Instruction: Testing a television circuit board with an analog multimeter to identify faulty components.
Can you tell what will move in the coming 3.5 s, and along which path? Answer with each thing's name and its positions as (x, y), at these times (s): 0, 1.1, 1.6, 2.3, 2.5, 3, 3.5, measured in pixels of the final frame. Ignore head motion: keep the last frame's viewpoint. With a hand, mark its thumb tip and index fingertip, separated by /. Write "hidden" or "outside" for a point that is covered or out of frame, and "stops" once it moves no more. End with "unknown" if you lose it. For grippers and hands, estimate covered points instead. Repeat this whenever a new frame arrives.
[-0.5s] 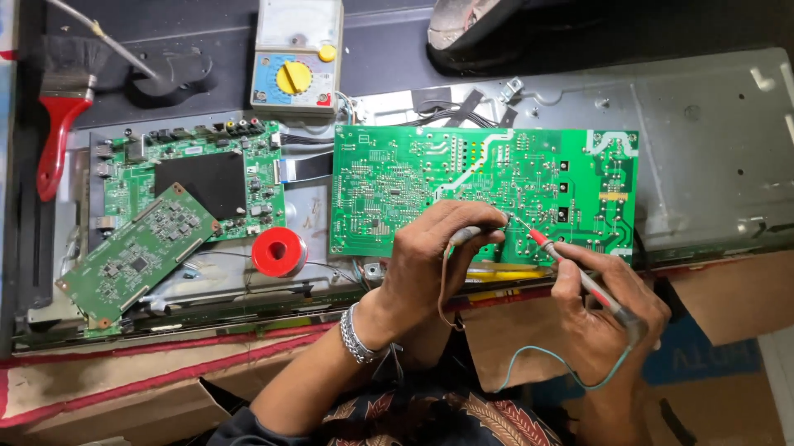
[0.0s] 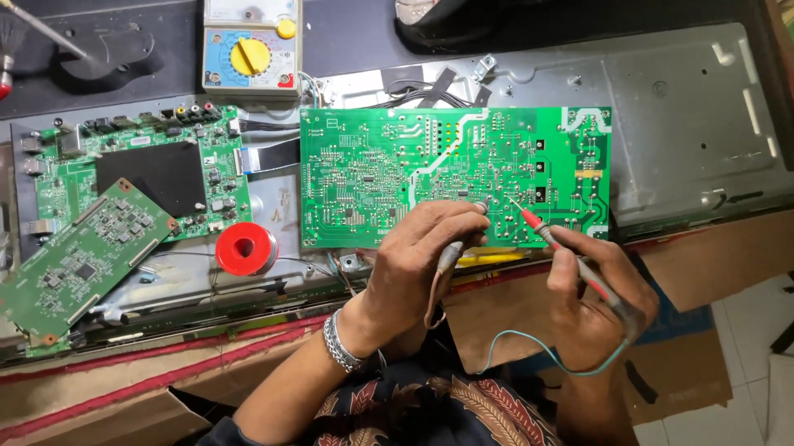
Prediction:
red and grey multimeter probe: (578, 264) (332, 388) (307, 412) (322, 366) (324, 368) (328, 411) (329, 418)
black and grey multimeter probe: (450, 255) (335, 347) (297, 376) (302, 331) (303, 337) (316, 386) hidden
left hand: (474, 240)/(484, 223) (345, 358)/(330, 336) (309, 369)/(296, 354) (318, 335)/(306, 311) (323, 343)/(309, 313) (344, 421)/(341, 401) (328, 425)/(310, 405)
right hand: (570, 245)/(556, 233) (636, 370)/(631, 362) (454, 323)/(453, 313) (482, 398)/(484, 400) (483, 381)/(487, 389) (423, 338)/(433, 302) (416, 318)/(421, 291)

